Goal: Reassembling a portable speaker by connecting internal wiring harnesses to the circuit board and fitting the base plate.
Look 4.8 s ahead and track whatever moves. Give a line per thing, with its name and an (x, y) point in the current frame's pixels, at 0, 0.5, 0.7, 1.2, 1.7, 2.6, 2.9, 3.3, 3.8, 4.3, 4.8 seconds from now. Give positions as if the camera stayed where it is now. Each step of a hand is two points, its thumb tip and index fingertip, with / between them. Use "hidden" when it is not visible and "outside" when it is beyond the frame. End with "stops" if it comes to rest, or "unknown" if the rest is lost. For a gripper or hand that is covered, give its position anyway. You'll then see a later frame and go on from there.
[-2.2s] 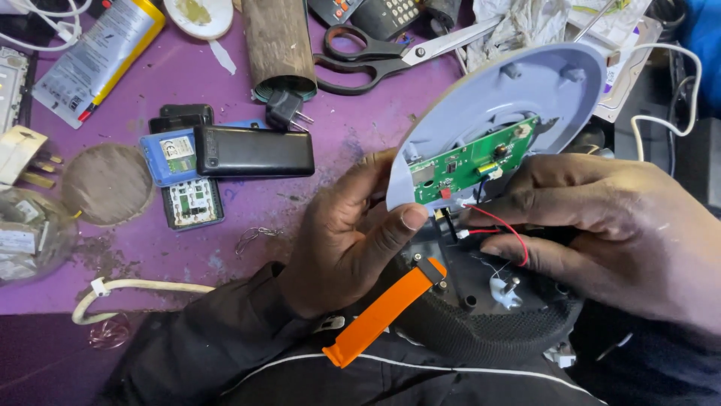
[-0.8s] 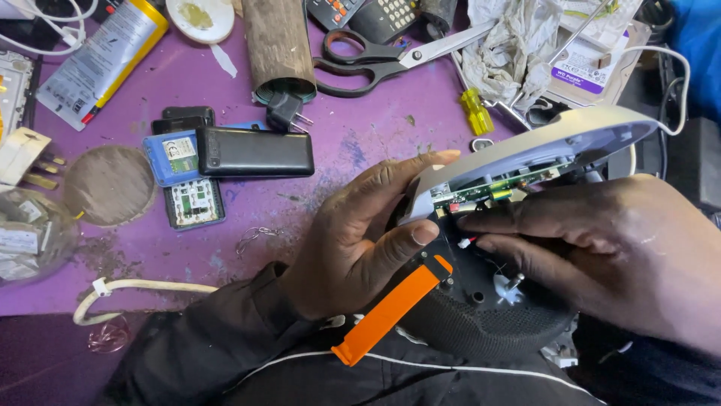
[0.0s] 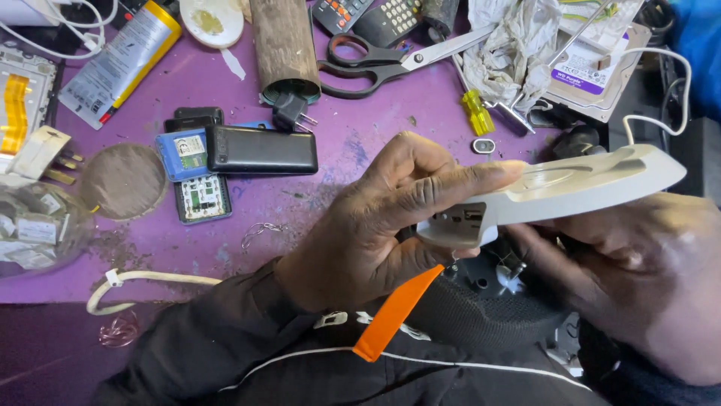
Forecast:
gray round speaker cover with circuit board: (552, 189) (564, 192) (567, 185) (560, 178) (562, 149) (579, 149) (586, 158) (578, 171) (579, 170) (574, 174) (570, 174)
left hand: (464, 247)/(497, 167) (488, 237)/(536, 163) (469, 219)/(546, 153) (448, 188)/(562, 135) (520, 174)/(542, 124) (520, 184)/(567, 120) (521, 198)/(573, 131) (506, 192)/(575, 150) (493, 190)/(585, 153) (503, 192)/(597, 151) (503, 193)/(596, 151)
right hand: (506, 233)/(504, 205) (523, 235)/(522, 207) (519, 226)/(534, 205) (505, 199)/(530, 214) (502, 191)/(537, 210) (518, 197)/(513, 198) (527, 202)/(530, 201) (532, 213)/(558, 234) (544, 219)/(554, 214) (568, 222)/(548, 189) (522, 224)/(529, 197)

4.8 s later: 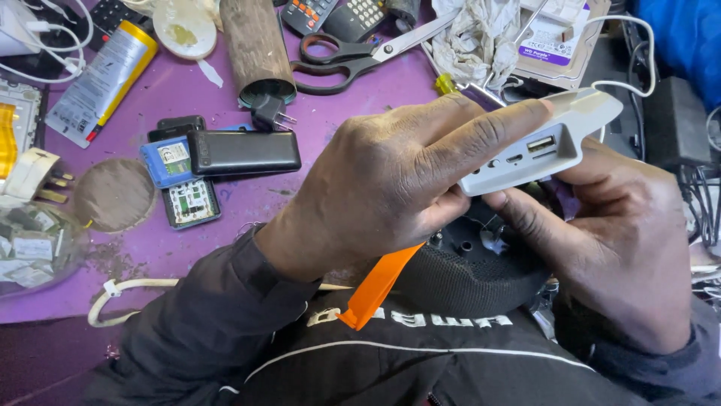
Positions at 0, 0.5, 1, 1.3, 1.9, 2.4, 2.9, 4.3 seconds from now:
gray round speaker cover with circuit board: (524, 135) (532, 147) (533, 155) (544, 155) (464, 110) (439, 107) stops
left hand: (470, 165)/(537, 107) (489, 168)/(546, 145) (443, 176)/(531, 152) (438, 181)/(527, 153) (408, 186)/(420, 126) (394, 192)/(379, 143) (401, 187)/(391, 148) (395, 175)/(383, 133)
right hand: (489, 191)/(494, 165) (500, 202)/(508, 200) (507, 216)/(501, 198) (513, 216)/(501, 206) (438, 173)/(454, 161) (413, 173)/(424, 163) (417, 173)/(437, 174) (525, 157)/(546, 148)

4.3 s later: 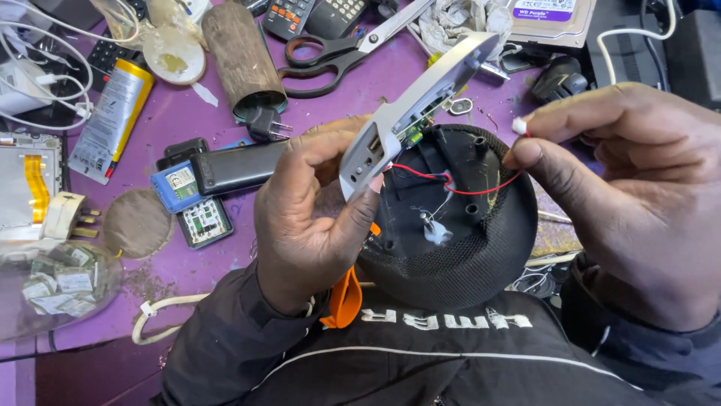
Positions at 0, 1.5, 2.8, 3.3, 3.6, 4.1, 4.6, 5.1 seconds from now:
gray round speaker cover with circuit board: (417, 106) (454, 125) (458, 126) (466, 128) (468, 127) (468, 123) (466, 120) (461, 133)
red wire harness with white connector: (493, 188) (505, 196) (528, 183) (538, 173) (535, 177) (535, 189) hidden hidden
left hand: (376, 181)/(360, 140) (404, 197)/(397, 156) (419, 194)/(415, 152) (419, 196)/(425, 152) (418, 193)/(429, 149) (426, 191)/(431, 142) (410, 189)/(434, 140) (432, 195)/(432, 165)
right hand: (514, 141)/(535, 128) (499, 131)/(518, 114) (509, 138)/(518, 111) (518, 118)/(532, 106) (518, 127)/(544, 109) (537, 121)/(555, 107) (519, 119)/(543, 101) (506, 136)/(513, 85)

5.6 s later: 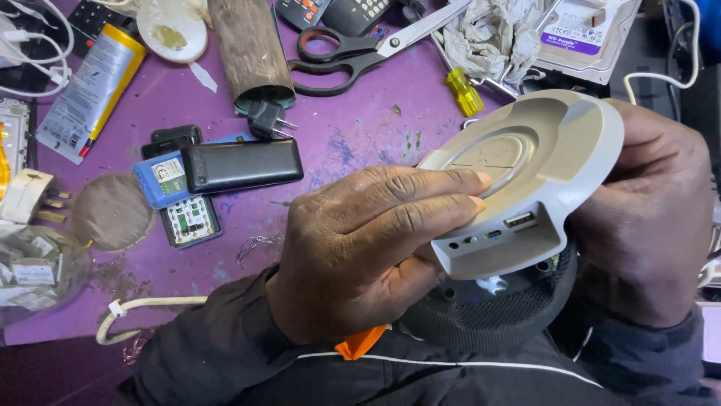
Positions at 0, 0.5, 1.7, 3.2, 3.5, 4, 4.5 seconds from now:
gray round speaker cover with circuit board: (513, 171) (503, 150) (502, 168) (456, 136) (452, 146) (436, 129) (451, 181)
black mesh speaker body with orange strap: (487, 288) (487, 288) (482, 276) (467, 245) (462, 249) (457, 249) (466, 284)
red wire harness with white connector: hidden (527, 210) hidden (468, 167) (459, 176) (447, 173) hidden
left hand: (455, 228)/(472, 211) (441, 213)/(437, 181) (415, 214)/(422, 217) (399, 172)/(408, 144) (379, 180)/(412, 144) (362, 166)/(394, 131) (428, 270)/(419, 186)
right hand: (521, 161)/(534, 125) (519, 163)/(536, 119) (510, 167)/(536, 120) (461, 256)/(505, 137) (453, 249)/(498, 135) (444, 230)/(491, 140) (462, 272)/(515, 150)

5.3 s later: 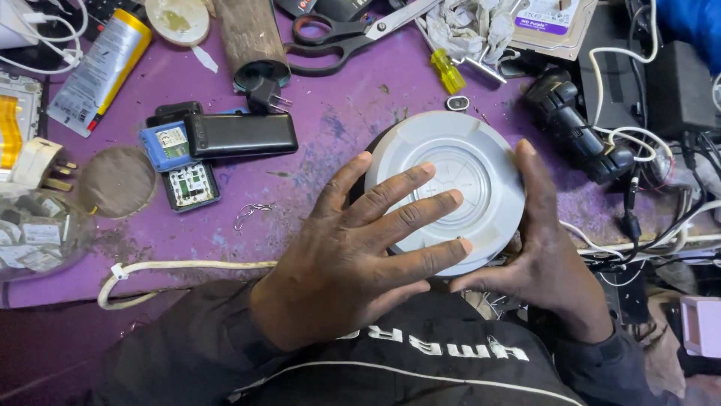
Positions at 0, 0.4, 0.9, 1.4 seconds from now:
black mesh speaker body with orange strap: (437, 197) (435, 194) (428, 183) (434, 193)
left hand: (423, 289)/(463, 251) (408, 222)/(393, 129) (400, 195)/(378, 115) (406, 211)/(366, 134)
right hand: (462, 294)/(524, 153) (515, 226)/(505, 153) (496, 217)/(507, 152) (489, 226)/(522, 133)

